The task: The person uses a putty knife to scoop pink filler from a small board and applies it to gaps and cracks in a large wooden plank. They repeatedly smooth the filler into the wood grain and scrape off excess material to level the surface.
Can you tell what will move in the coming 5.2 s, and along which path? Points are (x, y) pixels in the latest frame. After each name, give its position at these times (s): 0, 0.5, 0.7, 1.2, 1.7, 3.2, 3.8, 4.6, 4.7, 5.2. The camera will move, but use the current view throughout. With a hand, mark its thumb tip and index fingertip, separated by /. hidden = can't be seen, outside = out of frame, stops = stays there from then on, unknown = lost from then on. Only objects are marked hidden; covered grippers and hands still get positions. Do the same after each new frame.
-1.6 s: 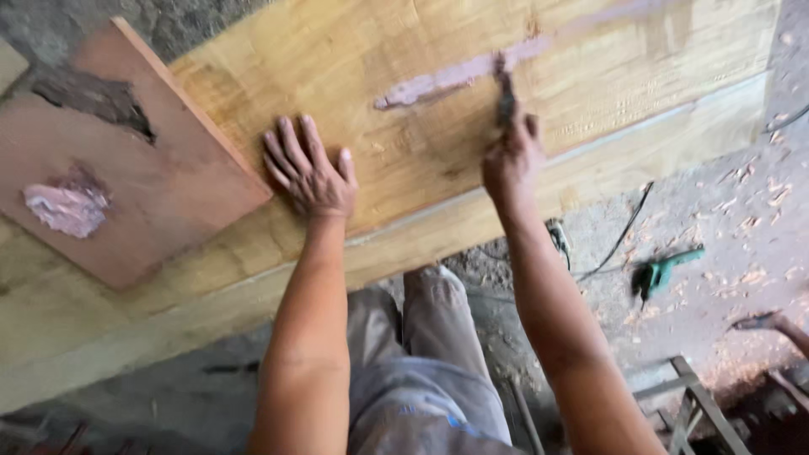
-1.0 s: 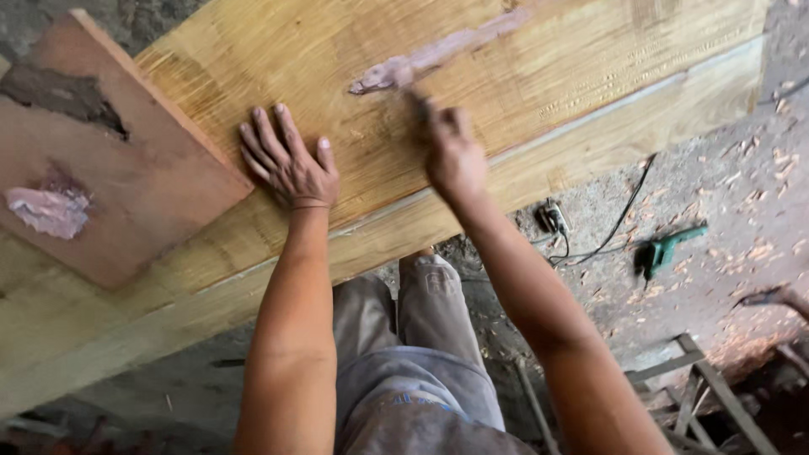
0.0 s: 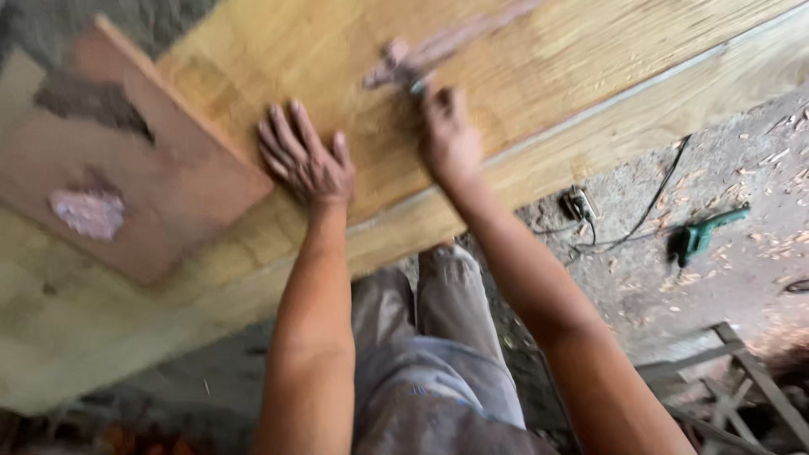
putty knife: (418, 86) (510, 68) (515, 68) (475, 79) (465, 76) (401, 112) (491, 107) (491, 91) (452, 97) (348, 140)
right hand: (437, 128)/(432, 81) (518, 98)/(526, 62) (534, 95)/(516, 61) (493, 99)/(478, 70) (475, 109)/(466, 66) (409, 137)/(406, 118) (493, 115)/(484, 100) (499, 128)/(495, 76) (455, 134)/(466, 88) (379, 178)/(363, 136)

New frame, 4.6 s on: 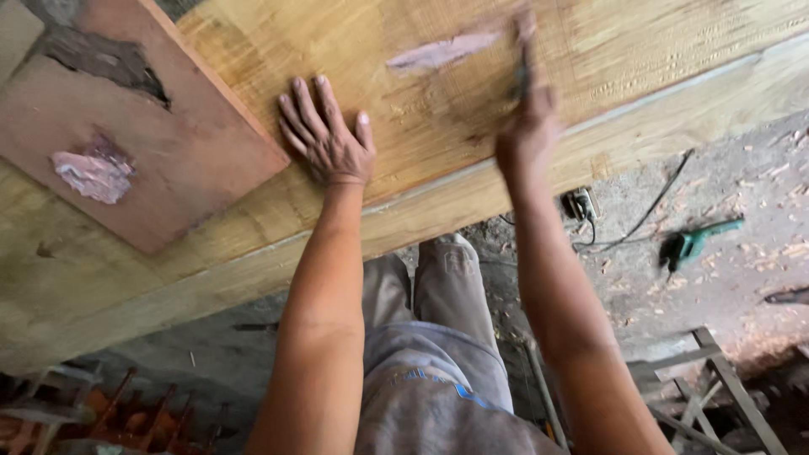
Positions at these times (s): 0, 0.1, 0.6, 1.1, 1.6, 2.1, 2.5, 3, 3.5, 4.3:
putty knife: (525, 73) (484, 76) (372, 113) (440, 92) (446, 99) (572, 37) outside outside outside (506, 116)
right hand: (529, 114)/(531, 58) (482, 116)/(500, 68) (399, 156)/(387, 110) (453, 134)/(459, 90) (466, 137)/(462, 97) (579, 69)/(584, 18) (715, 5)/outside (720, 0)/outside (724, 13)/outside (517, 138)/(495, 98)

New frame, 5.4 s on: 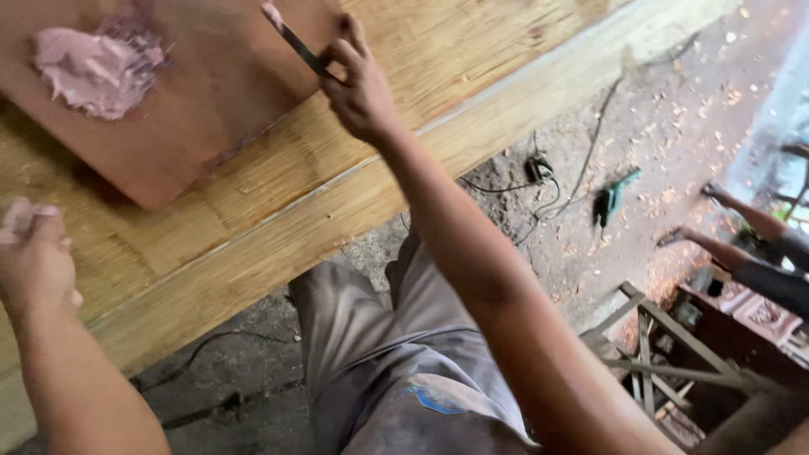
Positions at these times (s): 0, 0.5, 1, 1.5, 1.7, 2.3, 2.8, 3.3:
putty knife: (307, 56) (340, 59) outside hidden hidden hidden (377, 179) (109, 347)
small reddish-brown board with pink filler: (164, 44) (161, 17) outside (224, 4) (223, 5) (336, 40) (299, 124) (299, 124)
left hand: (50, 217)/(45, 211) (119, 190)/(122, 188) (209, 173)/(195, 166) (282, 169)/(271, 158) (282, 160)/(276, 151) (318, 146)/(312, 147) (104, 341)/(52, 338) outside
right hand: (324, 73)/(324, 58) (353, 90)/(352, 67) outside outside outside (416, 48)/(415, 34) (388, 208)/(379, 191) (126, 353)/(109, 345)

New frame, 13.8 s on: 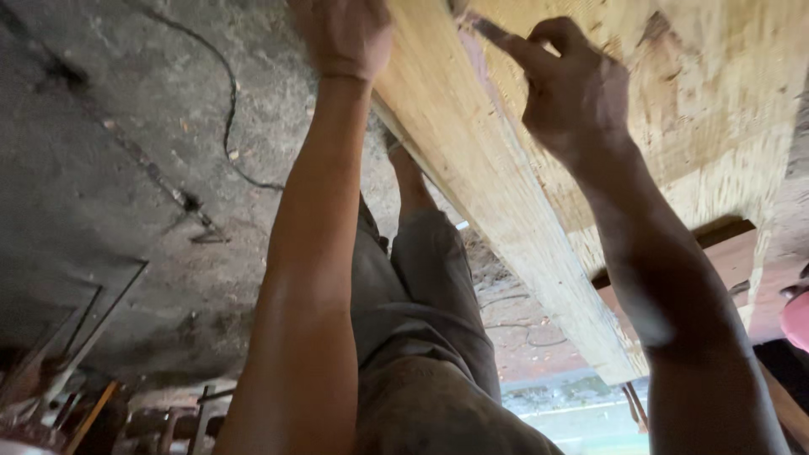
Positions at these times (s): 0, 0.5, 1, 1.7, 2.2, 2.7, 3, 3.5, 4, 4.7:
putty knife: (493, 32) (489, 29) (519, 121) (456, 114) (456, 117) (399, 112) (444, 126) (440, 134) (401, 68) (423, 87)
right hand: (539, 54)/(506, 29) (535, 79)/(505, 53) (540, 168)/(522, 134) (453, 147)/(462, 121) (447, 144)/(458, 125) (381, 143)/(400, 122) (409, 143)/(441, 130) (418, 143)/(442, 126) (380, 108)/(410, 94) (390, 113)/(420, 103)

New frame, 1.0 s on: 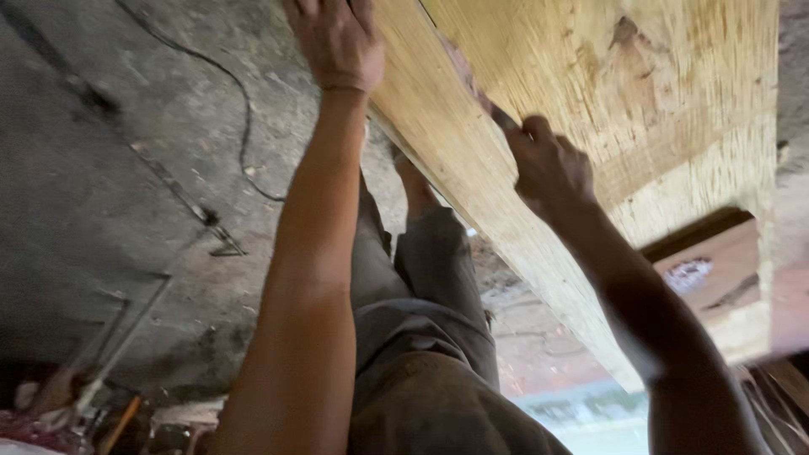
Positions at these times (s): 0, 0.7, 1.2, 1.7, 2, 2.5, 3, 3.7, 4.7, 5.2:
putty knife: (503, 120) (445, 117) (446, 121) (393, 118) (433, 128) (432, 136) (391, 77) (411, 93) (393, 48) (434, 65)
right hand: (526, 163)/(507, 132) (444, 148)/(451, 124) (439, 145)/(448, 127) (378, 147)/(394, 127) (402, 145)/(431, 131) (411, 146)/(433, 129) (375, 114)/(400, 101) (383, 118)/(409, 107) (393, 88)/(401, 62) (437, 106)/(437, 68)

